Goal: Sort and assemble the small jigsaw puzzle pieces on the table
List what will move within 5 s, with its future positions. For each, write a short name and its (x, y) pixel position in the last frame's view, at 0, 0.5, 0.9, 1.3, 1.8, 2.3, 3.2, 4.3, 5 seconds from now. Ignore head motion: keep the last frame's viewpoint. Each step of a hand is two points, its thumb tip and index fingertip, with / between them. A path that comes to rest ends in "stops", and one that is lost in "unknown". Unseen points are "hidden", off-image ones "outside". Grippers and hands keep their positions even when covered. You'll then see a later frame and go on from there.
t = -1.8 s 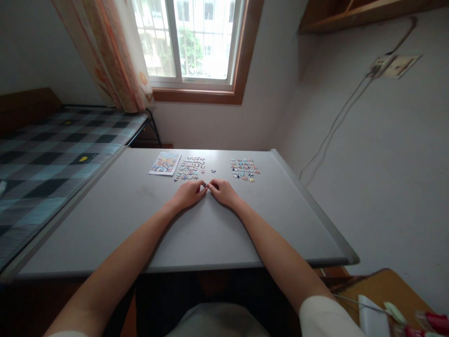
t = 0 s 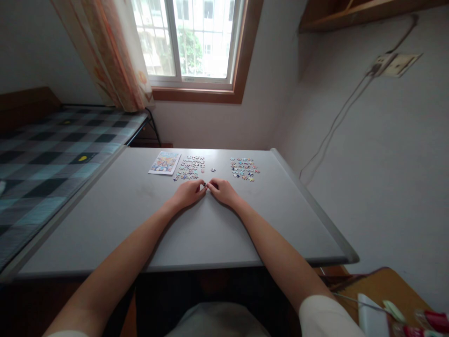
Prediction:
dark multicolored puzzle piece: (206, 185) (205, 186) (218, 172) (260, 173) (260, 174) stops
blue and white puzzle piece: (213, 170) (213, 170) (213, 170) (213, 170) (213, 170) (214, 176) (215, 187) (209, 187) (208, 187)
right hand: (207, 185)/(208, 190) (207, 185)/(208, 190) (221, 171)/(218, 171) (261, 171)/(261, 171) (255, 171)/(254, 168) (209, 183)/(208, 173) (215, 188)/(217, 186) (207, 188)/(207, 186) (209, 186)/(208, 186)

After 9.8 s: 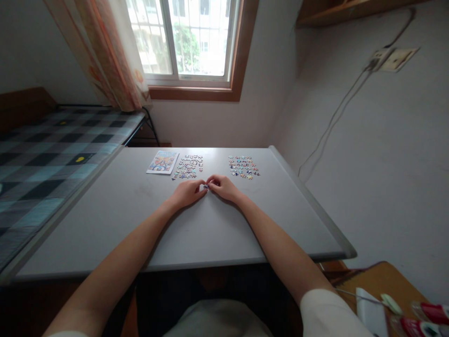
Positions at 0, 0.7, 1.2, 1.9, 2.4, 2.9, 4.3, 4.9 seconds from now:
blue and white puzzle piece: (206, 186) (206, 185) (205, 185) (206, 185) (207, 185) (207, 186) (258, 178) (258, 177)
right hand: (209, 185)/(206, 185) (209, 185)/(206, 185) (209, 185)/(206, 185) (209, 185)/(206, 185) (256, 169)/(257, 167) (257, 174)/(255, 172) (256, 178)/(258, 175) (225, 177)/(224, 178)

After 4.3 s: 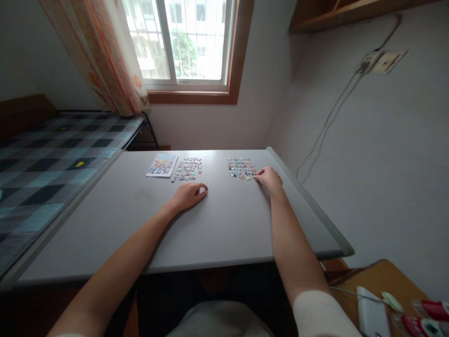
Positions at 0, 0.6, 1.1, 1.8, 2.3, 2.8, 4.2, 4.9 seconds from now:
right hand: (254, 179)/(256, 176) (224, 179)/(223, 179) (215, 186)/(214, 185) (215, 186)/(214, 184) (215, 186)/(214, 184) (215, 186)/(214, 184) (202, 161)/(203, 156) (194, 160)/(196, 161)

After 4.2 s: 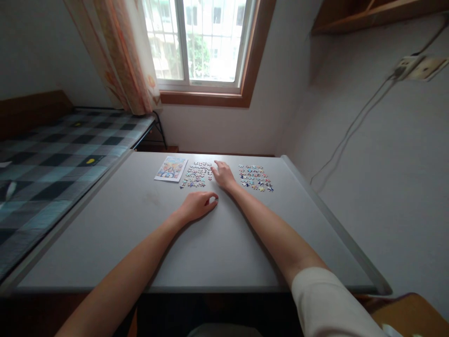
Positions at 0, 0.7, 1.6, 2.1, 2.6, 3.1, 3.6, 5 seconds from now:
pale patterned puzzle piece: hidden hidden (204, 183) (212, 186) (221, 179) (220, 172) (218, 169) (216, 169)
right hand: (212, 167)/(214, 161) (205, 165)/(206, 166) (211, 181)/(202, 180) (218, 182)/(210, 186) (222, 179)/(218, 180) (221, 174)/(217, 171) (214, 177)/(216, 171) (213, 177)/(217, 166)

